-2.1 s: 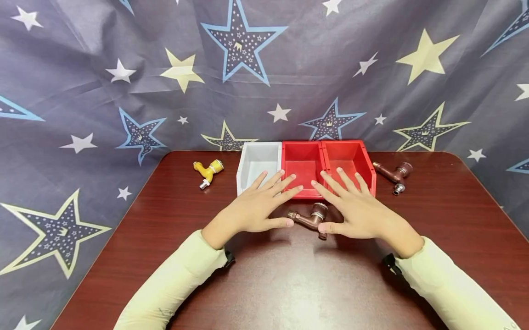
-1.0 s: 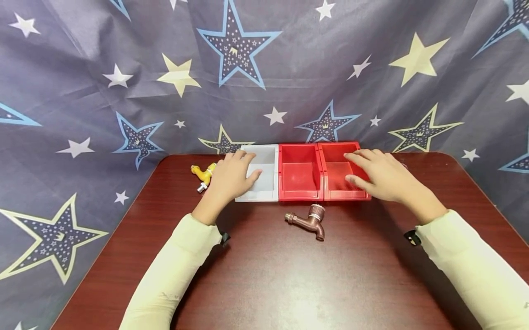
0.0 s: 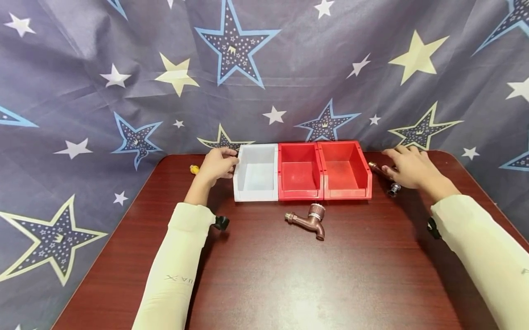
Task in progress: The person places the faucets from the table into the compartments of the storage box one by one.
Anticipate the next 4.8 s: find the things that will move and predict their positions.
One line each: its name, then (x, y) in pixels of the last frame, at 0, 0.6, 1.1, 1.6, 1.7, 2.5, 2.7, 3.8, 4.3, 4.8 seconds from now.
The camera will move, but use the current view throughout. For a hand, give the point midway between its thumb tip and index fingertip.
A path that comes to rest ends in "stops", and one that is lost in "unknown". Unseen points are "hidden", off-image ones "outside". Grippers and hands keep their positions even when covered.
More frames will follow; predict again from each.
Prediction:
brown faucet with chrome nozzle: (387, 176) (389, 175) (389, 175) (389, 173) (389, 173) (391, 158) (389, 151) (357, 152) (341, 160) (336, 166)
right hand: (374, 160) (379, 168) (377, 174) (374, 173) (374, 173) (376, 157) (374, 151) (341, 150) (330, 157) (325, 163)

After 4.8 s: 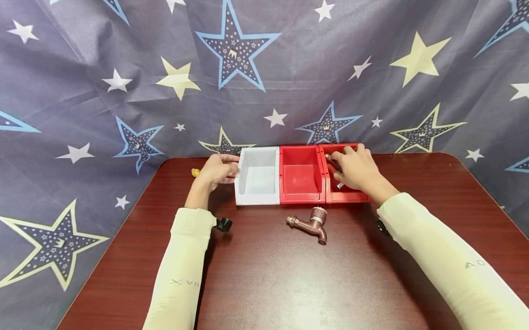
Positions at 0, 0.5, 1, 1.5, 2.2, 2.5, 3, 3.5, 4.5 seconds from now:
right hand: (327, 165) (325, 172) (325, 173) (324, 174) (326, 171) (328, 165) (334, 165) (320, 182) (300, 222)

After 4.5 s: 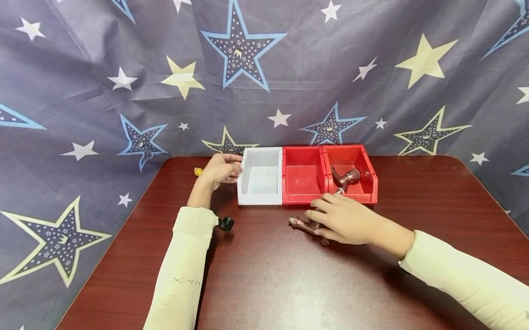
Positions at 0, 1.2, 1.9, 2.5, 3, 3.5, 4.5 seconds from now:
copper-brown faucet: (310, 228) (303, 226) (298, 205) (299, 176) (296, 166) (292, 168) (290, 174)
right hand: (303, 223) (297, 230) (294, 210) (291, 179) (289, 168) (285, 166) (287, 174)

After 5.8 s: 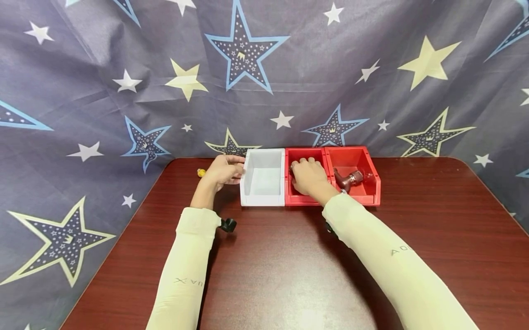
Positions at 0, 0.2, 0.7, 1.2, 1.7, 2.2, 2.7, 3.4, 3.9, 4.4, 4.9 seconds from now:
left hand: (240, 166) (239, 166) (240, 166) (239, 166) (239, 166) (239, 166) (239, 166) (240, 166) (234, 163) (220, 166) (213, 170)
right hand: (288, 173) (288, 172) (290, 168) (300, 161) (320, 158) (349, 153) (365, 157) (364, 166) stops

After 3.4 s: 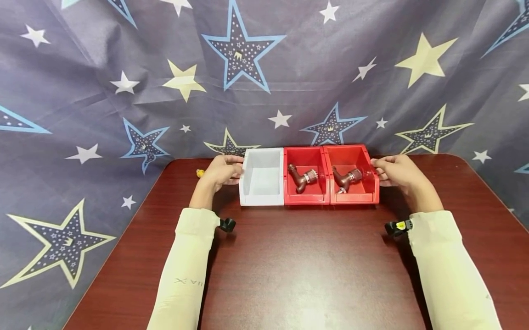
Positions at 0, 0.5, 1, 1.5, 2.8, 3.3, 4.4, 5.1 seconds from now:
yellow faucet: (200, 173) (200, 173) (200, 173) (200, 173) (228, 181) (228, 181) (232, 165) (254, 158)
left hand: (238, 165) (233, 163) (219, 166) (212, 170) (220, 180) (222, 180) (225, 162) (243, 157)

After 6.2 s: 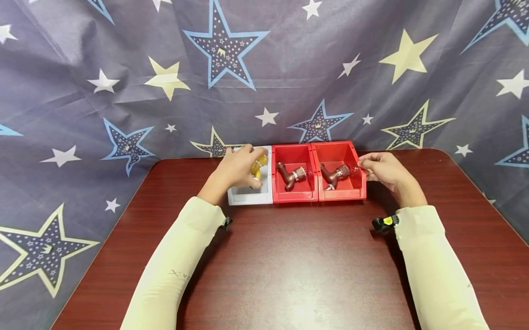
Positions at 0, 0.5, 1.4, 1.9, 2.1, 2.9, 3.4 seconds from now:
yellow faucet: (257, 168) (255, 167) (254, 170) (255, 173) (255, 175) (254, 180) (254, 180)
left hand: (258, 168) (255, 170) (253, 174) stops

